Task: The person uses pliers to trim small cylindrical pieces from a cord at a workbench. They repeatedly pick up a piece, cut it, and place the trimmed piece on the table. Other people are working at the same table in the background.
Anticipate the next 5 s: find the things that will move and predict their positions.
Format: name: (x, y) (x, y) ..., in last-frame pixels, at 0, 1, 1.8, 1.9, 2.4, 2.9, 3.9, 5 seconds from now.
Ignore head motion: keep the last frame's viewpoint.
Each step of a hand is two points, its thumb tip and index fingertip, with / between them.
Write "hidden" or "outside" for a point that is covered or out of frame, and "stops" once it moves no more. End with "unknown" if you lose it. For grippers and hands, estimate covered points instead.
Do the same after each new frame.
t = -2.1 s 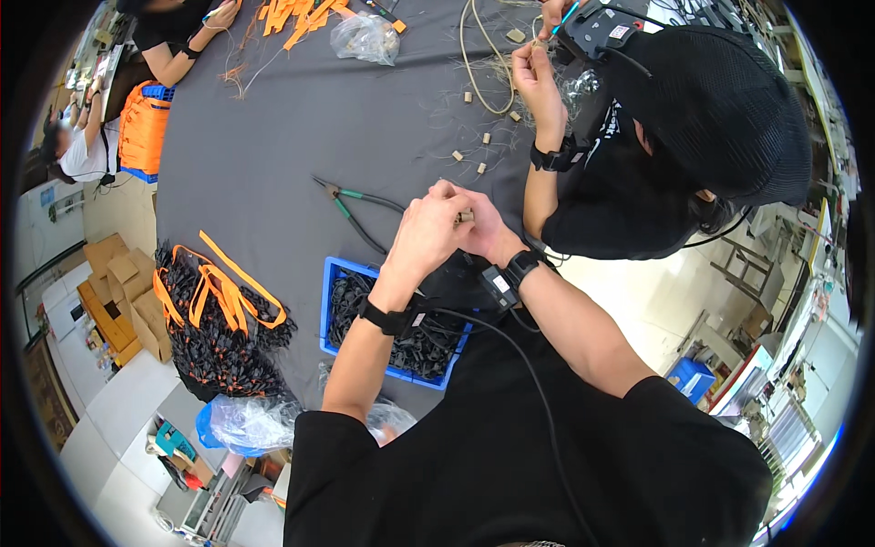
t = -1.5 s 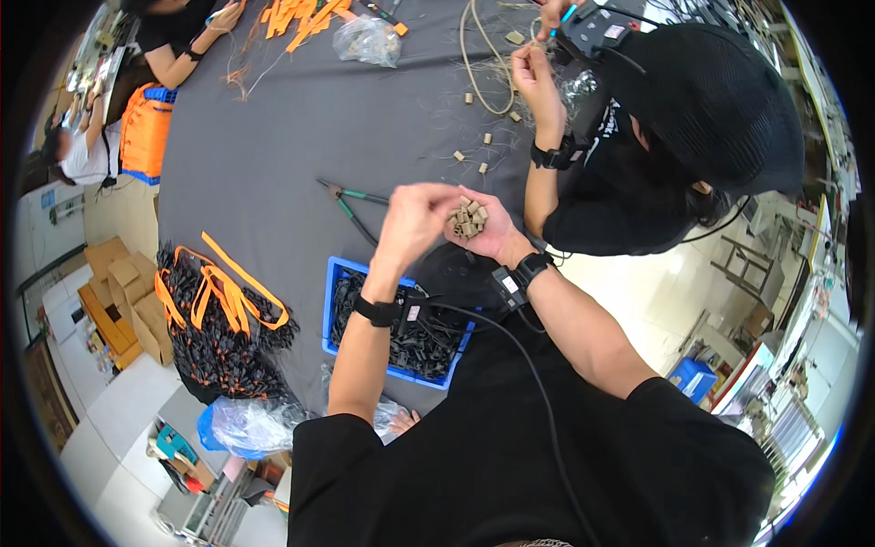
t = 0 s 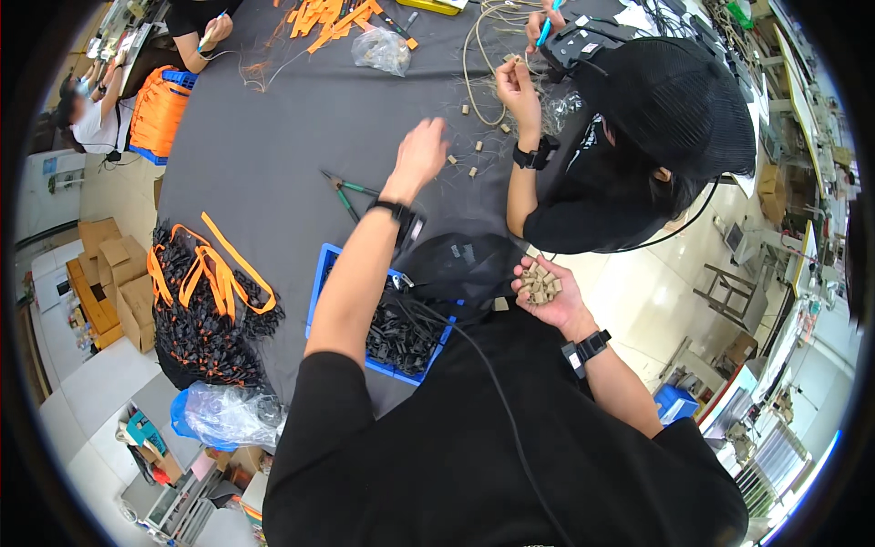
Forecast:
handful of small beige cylindrical pieces: (539, 284) (477, 251) (579, 291) (591, 296) (662, 307) (672, 270) hidden (682, 319)
black pouch bag: (461, 268) (461, 268) (470, 273) (472, 274) (509, 318) (516, 327) (558, 343) (543, 352)
left hand: (444, 147)/(440, 132) (460, 248)/(453, 237) (452, 278)/(450, 269) (452, 278)/(450, 272) (491, 333)/(492, 329) (514, 337)/(512, 331) (561, 355)/(556, 348) (533, 364)/(531, 364)
right hand: (539, 256)/(526, 261) (467, 218)/(454, 228) (581, 261)/(572, 265) (596, 267)/(588, 270) (673, 287)/(672, 283) (682, 253)/(679, 250) (642, 211)/(623, 205) (692, 294)/(690, 298)

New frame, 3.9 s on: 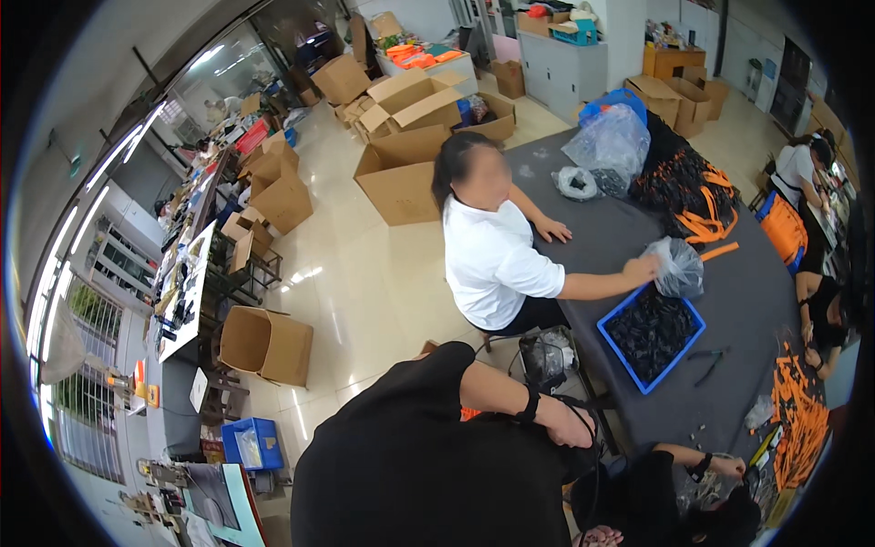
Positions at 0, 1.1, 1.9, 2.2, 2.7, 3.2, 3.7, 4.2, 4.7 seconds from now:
black pouch bag: (580, 444) (612, 431) (545, 489) (506, 514) outside outside outside stops
left hand: (565, 443)/(574, 441) (597, 420)/(605, 419) (534, 468)/(541, 473) (501, 496)/(506, 501) outside outside outside outside outside
right hand: (621, 537)/(630, 524) outside outside outside outside outside outside outside outside

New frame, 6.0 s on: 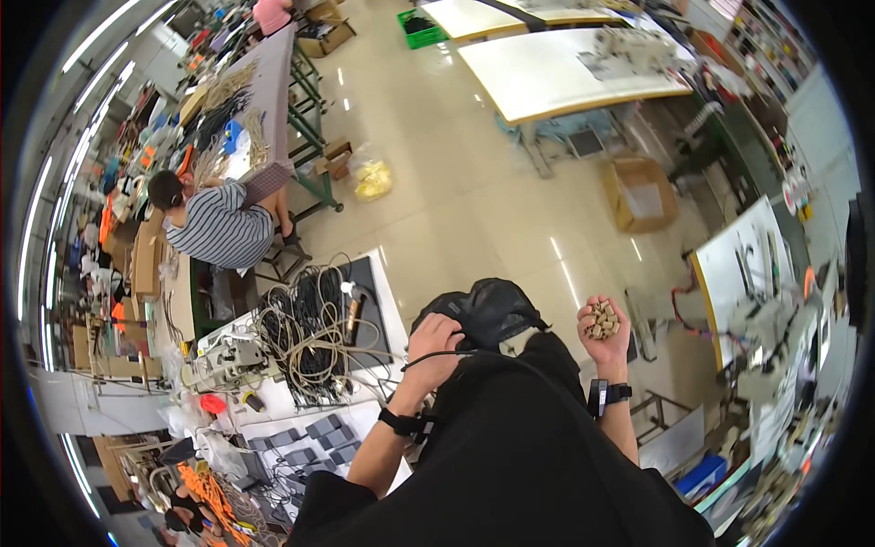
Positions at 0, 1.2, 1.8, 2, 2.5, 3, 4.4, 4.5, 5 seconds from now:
handful of small beige cylindrical pieces: (602, 320) (404, 11) outside outside outside outside (248, 17) (246, 20) (240, 26)
black pouch bag: (481, 313) (347, 60) (339, 17) (338, 8) outside outside (233, 55) (233, 59) (233, 65)
left hand: (458, 333)/(455, 327) (342, 52)/(338, 50) (334, 13)/(331, 11) (331, 5)/(328, 3) outside outside (230, 51)/(229, 51) (229, 55)/(228, 55) (229, 69)/(228, 71)
right hand: (609, 299)/(602, 297) (399, 7)/(394, 7) outside outside outside outside (246, 19)/(244, 19) (244, 21)/(242, 21) (238, 29)/(238, 28)

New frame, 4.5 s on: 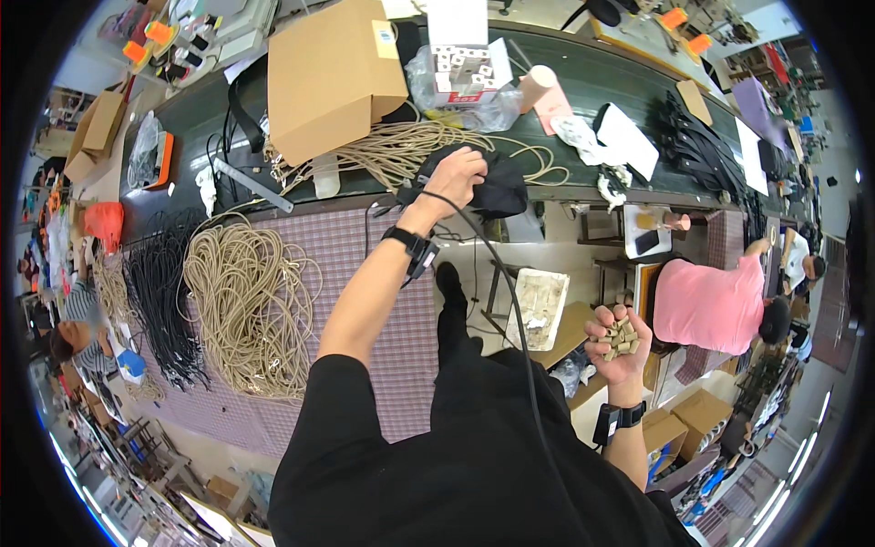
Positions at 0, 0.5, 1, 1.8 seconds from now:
handful of small beige cylindrical pieces: (618, 338) (581, 311) (555, 293) (525, 205)
left hand: (480, 181)/(480, 176) (400, 184)/(398, 178) (375, 184)/(377, 181) (400, 230)/(396, 227)
right hand: (632, 309)/(623, 316) (590, 279)/(579, 291) (557, 267)/(545, 280) (521, 186)/(513, 196)

